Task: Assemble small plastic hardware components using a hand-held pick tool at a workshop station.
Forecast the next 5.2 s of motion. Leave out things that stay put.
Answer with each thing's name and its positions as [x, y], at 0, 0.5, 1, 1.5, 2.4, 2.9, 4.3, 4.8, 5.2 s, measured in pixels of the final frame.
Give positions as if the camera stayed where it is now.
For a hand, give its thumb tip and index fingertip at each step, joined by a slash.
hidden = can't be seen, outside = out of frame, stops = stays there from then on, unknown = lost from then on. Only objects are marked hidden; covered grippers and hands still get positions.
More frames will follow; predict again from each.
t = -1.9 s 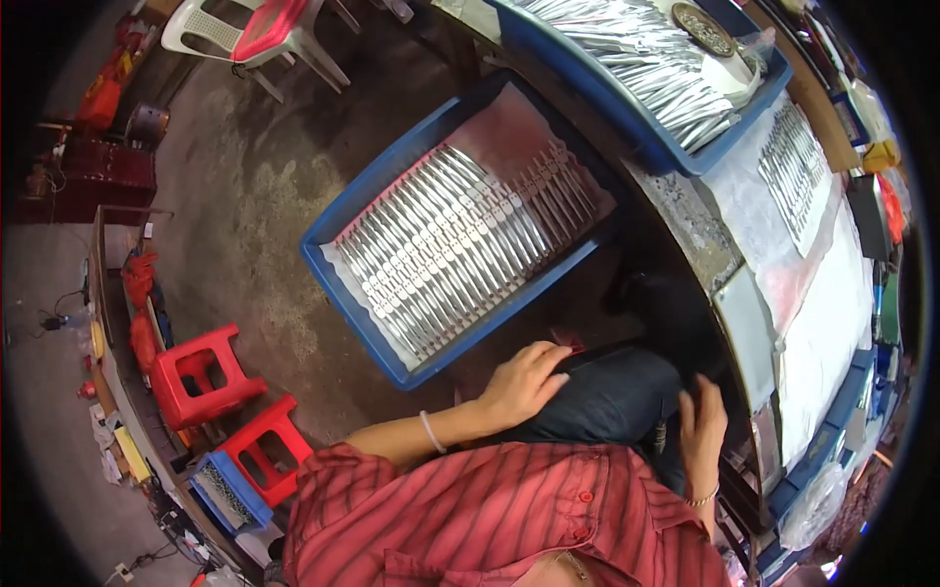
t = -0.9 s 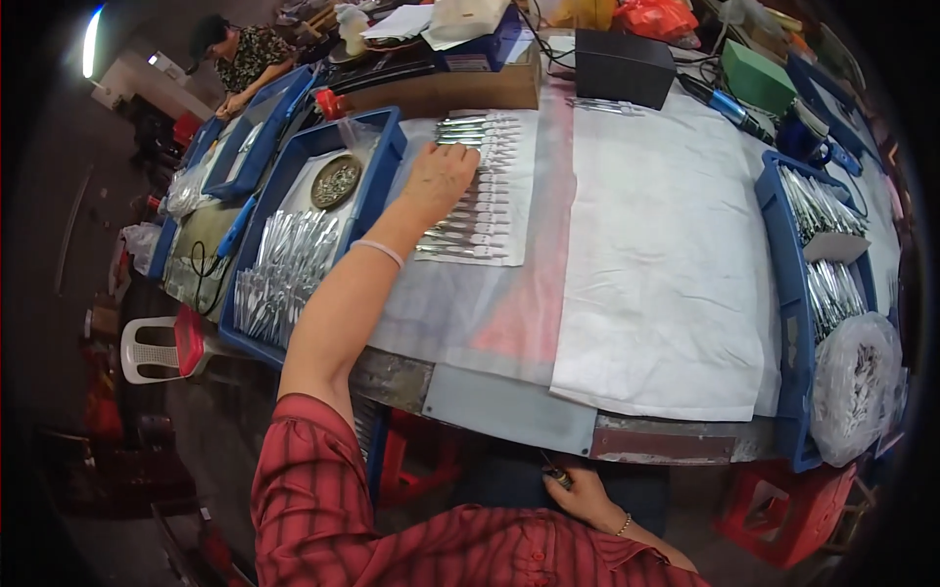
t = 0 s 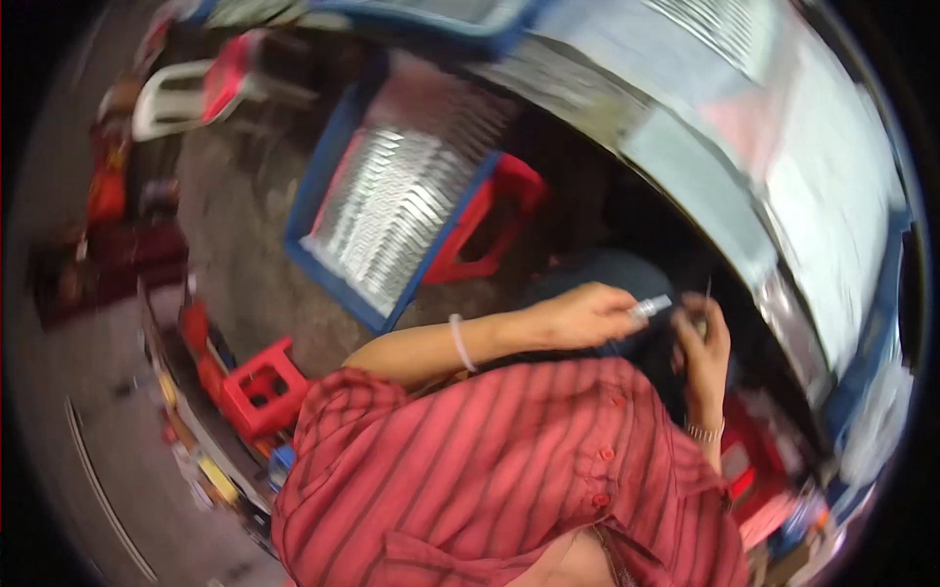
small screwdriver with black and yellow handle: [701, 323] [690, 301] [673, 347] [672, 340] [669, 333] [661, 336] [671, 335] [669, 329] [662, 328]
metal drawing compass with white plastic head: [640, 311] [625, 317] [627, 298] [624, 302] [621, 301] stops
left hand: [637, 325]/[640, 327] [627, 324]/[622, 341] [634, 303]/[631, 324] [628, 310]/[618, 323] [622, 306]/[612, 306] [625, 303]/[614, 300] [630, 303]/[618, 314] [630, 301]/[618, 303] [624, 301]/[615, 302]
right hand: [682, 317]/[682, 305] [679, 286]/[666, 288] [672, 375]/[686, 338] [676, 361]/[683, 330] [672, 333]/[666, 327] [656, 343]/[653, 315] [672, 362]/[673, 324] [670, 328]/[662, 320] [657, 341]/[655, 305]

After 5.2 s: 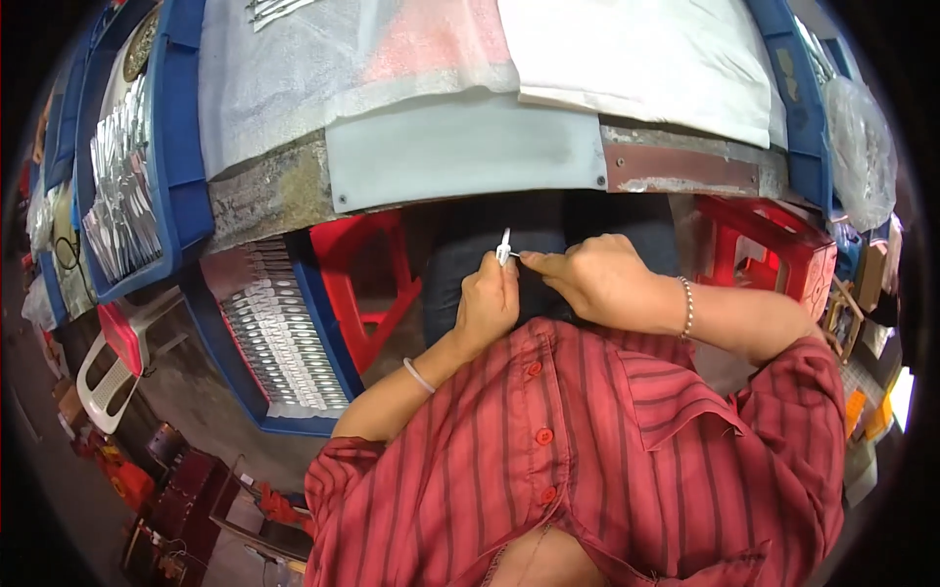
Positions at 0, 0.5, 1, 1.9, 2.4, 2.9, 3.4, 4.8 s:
right hand: [561, 282]/[534, 252] [568, 279]/[530, 252] [579, 301]/[553, 268] [561, 281]/[549, 259] [558, 279]/[529, 250] [582, 294]/[555, 262] [572, 269]/[552, 258] [503, 308]/[504, 307]

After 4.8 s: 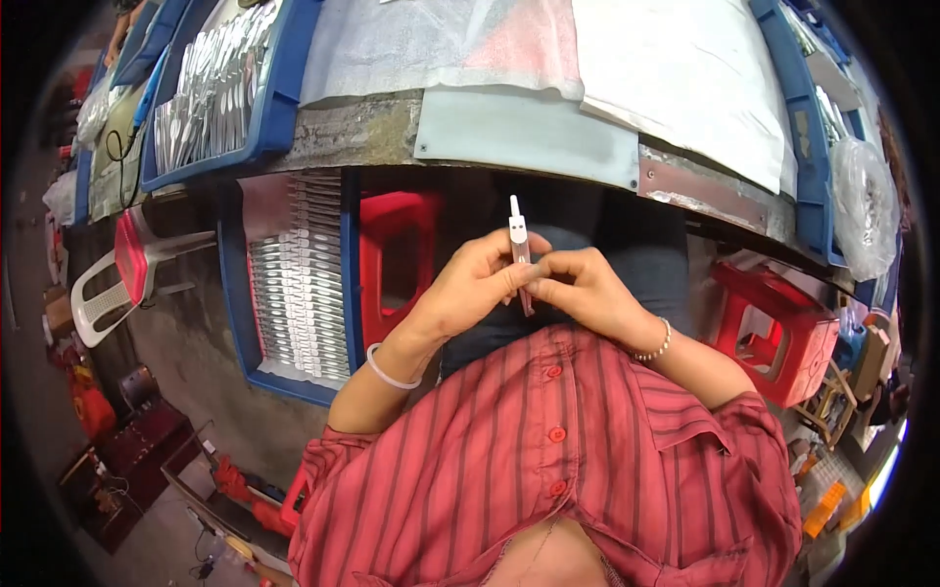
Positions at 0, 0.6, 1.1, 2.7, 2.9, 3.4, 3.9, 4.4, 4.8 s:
metal drawing compass with white plastic head: [521, 252] [533, 268] [526, 274] [502, 281] [518, 289] [512, 301] [435, 327] [274, 227] [279, 228]
left hand: [532, 258]/[539, 247] [525, 268]/[528, 259] [516, 276]/[520, 268] [491, 278]/[517, 287] [510, 305]/[512, 289] [504, 316]/[502, 293] [449, 325]/[449, 263] [365, 313]/[323, 297] [386, 311]/[350, 293]
right hand: [529, 290]/[529, 293] [517, 296]/[527, 313] [512, 305]/[520, 323] [510, 305]/[511, 319] [562, 243]/[547, 239] [576, 211]/[571, 243] [461, 329]/[452, 321] [282, 221]/[280, 218] [282, 223]/[280, 223]

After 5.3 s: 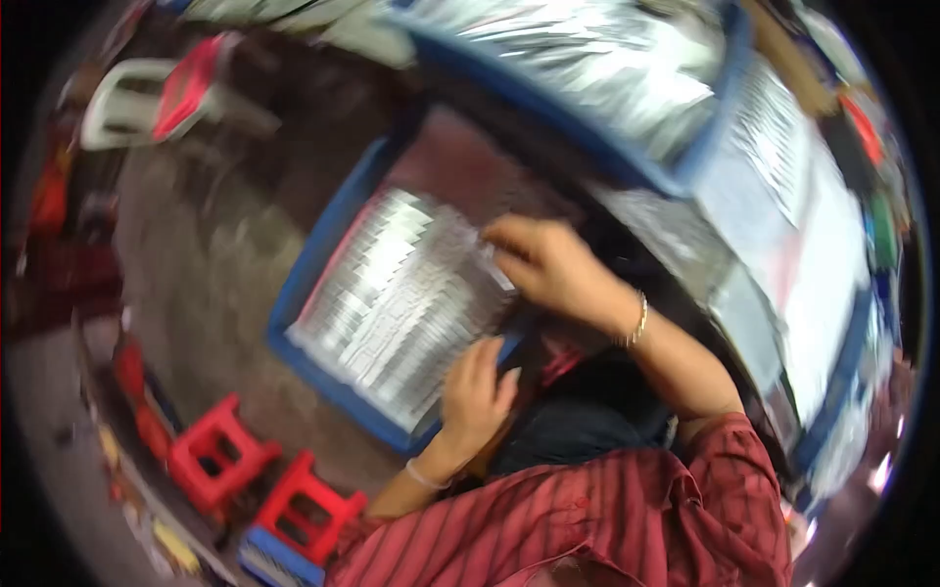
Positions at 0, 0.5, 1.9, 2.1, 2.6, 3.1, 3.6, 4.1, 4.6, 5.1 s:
small screwdriver with black and yellow handle: hidden [659, 412] hidden hidden [701, 405] [710, 408] [694, 440] [693, 433] [691, 433] [681, 424]
metal drawing compass with white plastic head: hidden hidden [767, 98] [790, 105] [678, 409] [660, 432] [658, 408] [658, 404] stops
left hand: [512, 373]/[499, 342] [621, 381]/[615, 336] [753, 94]/[761, 95] [776, 104]/[785, 106] [679, 419]/[673, 408] [661, 442]/[655, 450] [665, 409]/[660, 421] [665, 410]/[658, 422] [660, 412]/[646, 420] [654, 409]/[644, 409]
right hand: [505, 258]/[498, 242] [652, 425]/[661, 413] [651, 397]/[645, 381] [664, 393]/[662, 375] [688, 405]/[686, 397] [704, 401]/[695, 400] [696, 459]/[710, 431] [696, 460]/[707, 434] [707, 439]/[699, 424] [686, 443]/[686, 420]

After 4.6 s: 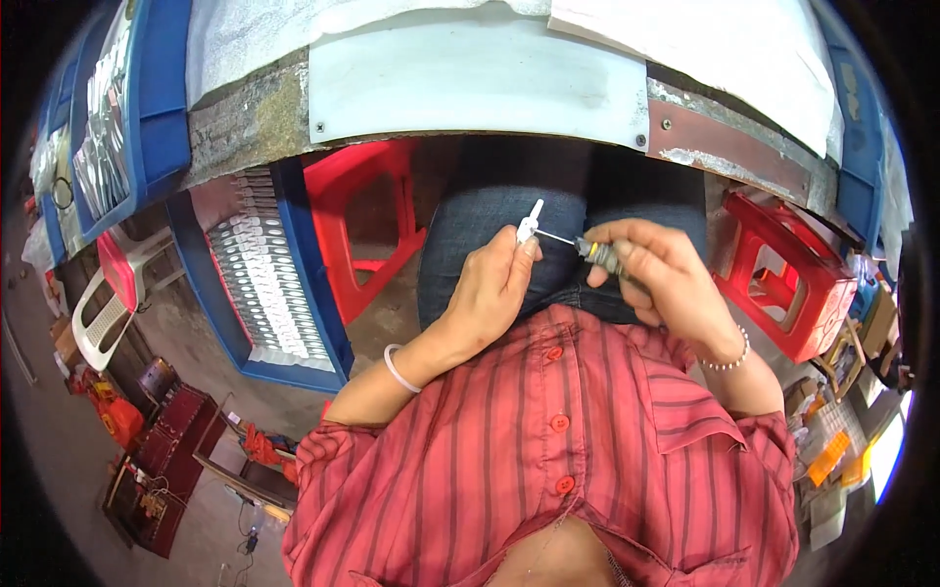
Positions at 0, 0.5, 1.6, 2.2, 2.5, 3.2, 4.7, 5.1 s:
small screwdriver with black and yellow handle: [595, 252] [573, 246] [581, 249] [588, 248] [581, 244] [584, 236] [584, 240] [567, 234]
left hand: [531, 242]/[529, 257] [532, 238]/[521, 244] [528, 226]/[522, 234] [530, 233]/[527, 246] [532, 233]/[524, 243] [530, 226]/[520, 233] stops
right hand: [619, 256]/[596, 236] [589, 273]/[570, 238] [594, 276]/[574, 228] [603, 276]/[583, 239] [597, 264]/[580, 232] [575, 247]/[554, 215] [592, 257]/[573, 219] [578, 242]/[562, 206]

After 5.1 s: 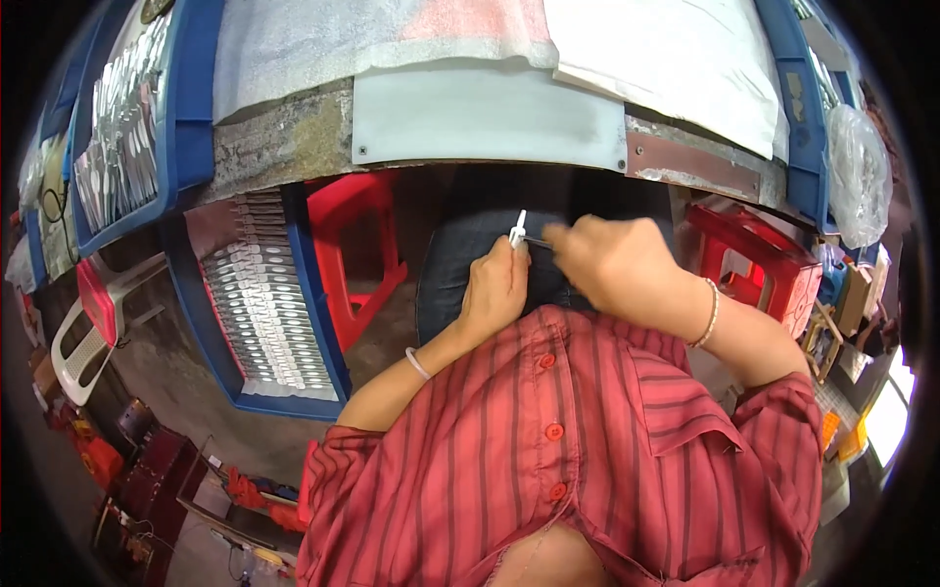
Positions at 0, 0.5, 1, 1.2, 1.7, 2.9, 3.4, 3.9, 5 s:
small screwdriver with black and yellow handle: [560, 248] [566, 253] [571, 247] [572, 257] [567, 253] [568, 246] [560, 240] [559, 256] [580, 266]
metal drawing compass with white plastic head: [515, 241] [517, 242] [518, 233] [515, 238] [514, 241] [515, 238] [514, 233] [502, 246] [512, 266]
left hand: [521, 246]/[516, 256] [523, 245]/[516, 253] [524, 242]/[514, 248] [522, 244]/[521, 256] [518, 248]/[520, 263] [521, 244]/[512, 250] [522, 240]/[513, 246] [513, 255]/[524, 250] [500, 267]/[502, 258]
right hand: [569, 254]/[554, 224] [571, 274]/[546, 241] [569, 262]/[547, 245] [587, 280]/[563, 248] [590, 277]/[565, 249] [564, 259]/[542, 238] [563, 255]/[539, 231] [565, 289]/[545, 255] [499, 299]/[513, 315]

